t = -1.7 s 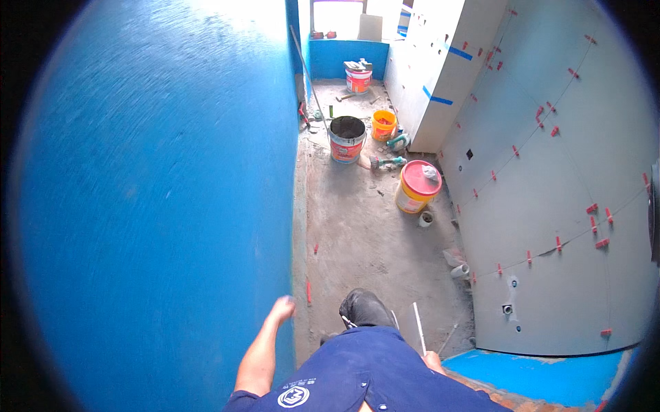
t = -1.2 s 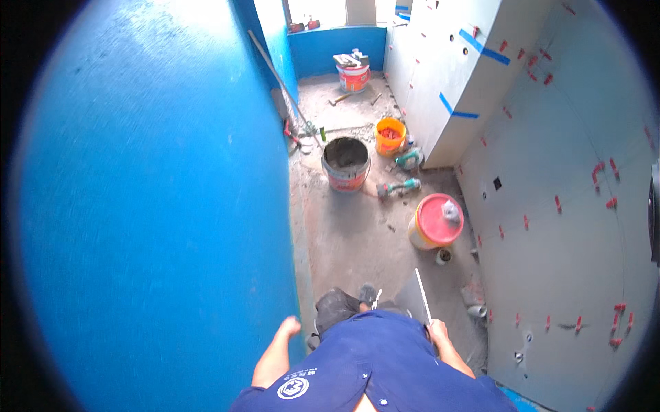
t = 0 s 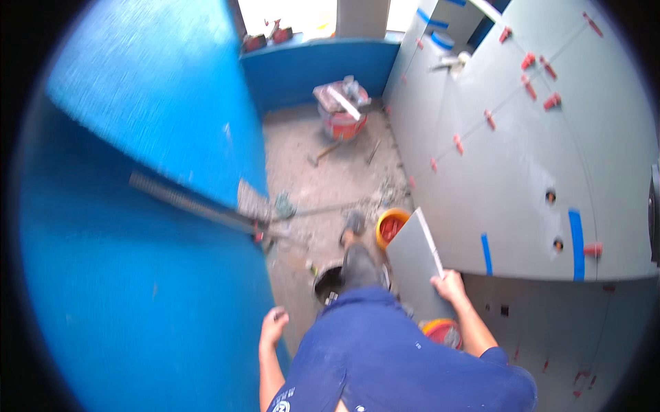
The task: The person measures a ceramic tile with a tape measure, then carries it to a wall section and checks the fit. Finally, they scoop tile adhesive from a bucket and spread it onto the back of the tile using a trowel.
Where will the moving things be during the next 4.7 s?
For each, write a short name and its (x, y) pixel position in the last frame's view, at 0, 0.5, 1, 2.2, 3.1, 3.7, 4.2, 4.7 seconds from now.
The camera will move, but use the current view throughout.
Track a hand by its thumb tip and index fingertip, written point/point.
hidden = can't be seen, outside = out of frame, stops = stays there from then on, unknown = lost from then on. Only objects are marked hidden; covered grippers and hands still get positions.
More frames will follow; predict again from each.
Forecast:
light grey ceramic tile: (416, 263) (416, 139) (431, 74) (407, 143) (395, 134) (391, 144) (392, 147) (390, 139)
white-headed rubber mallet: (454, 63) (454, 63) (454, 63) (333, 89) (344, 87) (339, 101) stops
roll of blue tape: (441, 42) (441, 42) (441, 42) (441, 42) (441, 42) (438, 43) (307, 43) (289, 49)
left hand: (288, 316)/(285, 307) (327, 154)/(325, 152) (393, 71)/(392, 74) (326, 103)/(319, 109) (361, 83)/(359, 82) (433, 54)/(441, 48) (314, 53)/(311, 48) (293, 59)/(287, 49)
right hand: (434, 280)/(437, 279) (439, 159)/(439, 163) (457, 97)/(461, 100) (420, 152)/(426, 158) (396, 139)/(401, 150) (384, 153)/(388, 161) (386, 156)/(388, 163) (390, 147)/(395, 157)

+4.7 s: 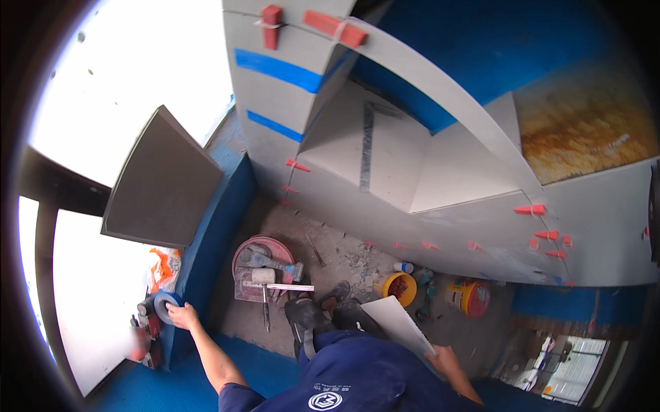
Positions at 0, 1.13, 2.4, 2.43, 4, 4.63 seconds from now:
light grey ceramic tile: (397, 325) (391, 324) (399, 325) (399, 325) (402, 207) (396, 168)
metal L-shaped square ruler: (366, 144) (284, 236) (235, 146) (232, 147) (235, 153) (235, 153)
left hand: (182, 304)/(164, 303) (244, 279)/(256, 287) (237, 183)/(240, 188) (235, 185)/(238, 189) (328, 249)/(327, 239) (321, 220)/(322, 218)
right hand: (425, 355)/(429, 350) (414, 357)/(416, 353) (427, 360)/(432, 356) (428, 359)/(433, 356) (451, 226)/(444, 226) (446, 168)/(439, 166)

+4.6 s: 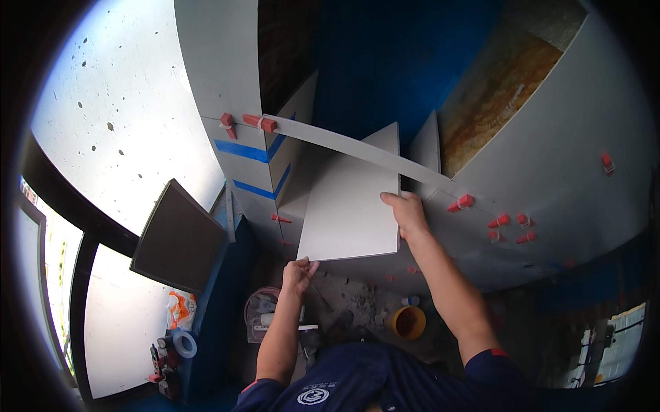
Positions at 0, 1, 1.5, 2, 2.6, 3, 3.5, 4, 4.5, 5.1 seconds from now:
light grey ceramic tile: (352, 204) (353, 157) (355, 147) (349, 145) (361, 135) (369, 137) (367, 133) (366, 121) stops
left hand: (306, 259)/(307, 257) (333, 222)/(338, 226) (344, 208)/(354, 223) (352, 199)/(368, 209) (368, 132)/(358, 118) (381, 128)/(371, 110) (386, 123)/(372, 104) (394, 106)/(371, 95) (400, 104)/(378, 93) (404, 107)/(380, 97)
right hand: (383, 192)/(380, 193) (381, 179)/(383, 175) (388, 175)/(389, 163) (389, 162)/(390, 146) (397, 149)/(398, 132) (391, 154)/(400, 146) (368, 256)/(366, 250) (406, 287)/(403, 283) (406, 293)/(403, 290) (399, 289)/(396, 287)

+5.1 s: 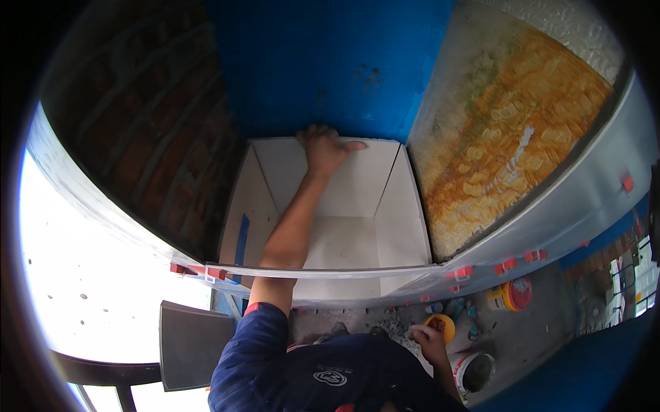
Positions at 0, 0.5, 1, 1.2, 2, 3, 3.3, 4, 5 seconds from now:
left hand: (365, 148)/(335, 144) (366, 150)/(336, 143) (370, 151)/(338, 148) (370, 152)/(338, 149) (368, 151)/(337, 149) (363, 146)/(342, 136) (359, 171)/(353, 160) (372, 357)/(366, 359) (343, 348)/(341, 353)
right hand: (416, 332)/(413, 329) (413, 331)/(410, 327) (413, 328)/(410, 326) (412, 328)/(409, 326) (414, 331)/(412, 327) (411, 330)/(409, 329) (412, 334)/(410, 331) (447, 358)/(444, 353) (457, 363)/(457, 366)

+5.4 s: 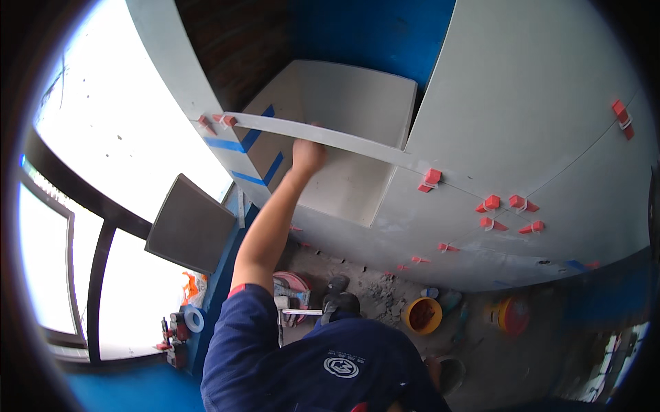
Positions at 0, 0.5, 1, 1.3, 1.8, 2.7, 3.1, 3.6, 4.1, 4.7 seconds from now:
left hand: (316, 139)/(315, 131) (372, 78)/(361, 63) (376, 79)/(357, 75) (377, 78)/(356, 76) (376, 78)/(356, 78) (337, 72)/(326, 68) (333, 72)/(309, 59) (340, 75)/(320, 65) (395, 103)/(393, 80) (388, 86)/(384, 75)
right hand: (420, 360)/(420, 362) (404, 359)/(404, 360) (384, 352)/(386, 354) (382, 355)/(384, 358) (397, 347)/(394, 350) (395, 338)/(392, 341) (400, 335)/(396, 335) (398, 333)/(396, 333) (398, 326)/(395, 326) (394, 329)/(390, 330)

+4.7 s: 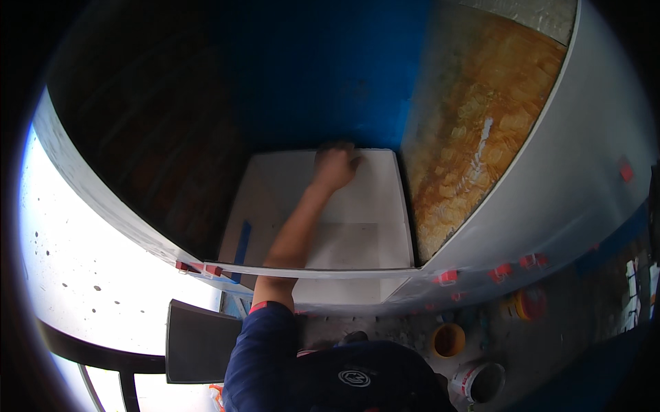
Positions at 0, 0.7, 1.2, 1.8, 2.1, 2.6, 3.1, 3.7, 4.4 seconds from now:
light grey ceramic tile: (325, 187) (325, 184) (334, 187) (334, 212) (327, 225) (313, 243) (315, 254) (314, 294) (384, 371)
left hand: (360, 158)/(352, 145) (358, 156)/(331, 157) (356, 160)/(333, 157) (347, 194)/(323, 188) (332, 199)/(322, 206) (312, 222)/(305, 228) (267, 188)/(275, 177) (269, 214)/(274, 209) (338, 332)/(333, 322)
right hand: (428, 367)/(425, 370) (425, 377)/(421, 379) (425, 386)/(425, 389) (414, 368)/(416, 367) (384, 341)/(383, 332) (342, 288)/(348, 275) (350, 317)/(352, 311) (364, 351)/(364, 340) (426, 383)/(424, 369)

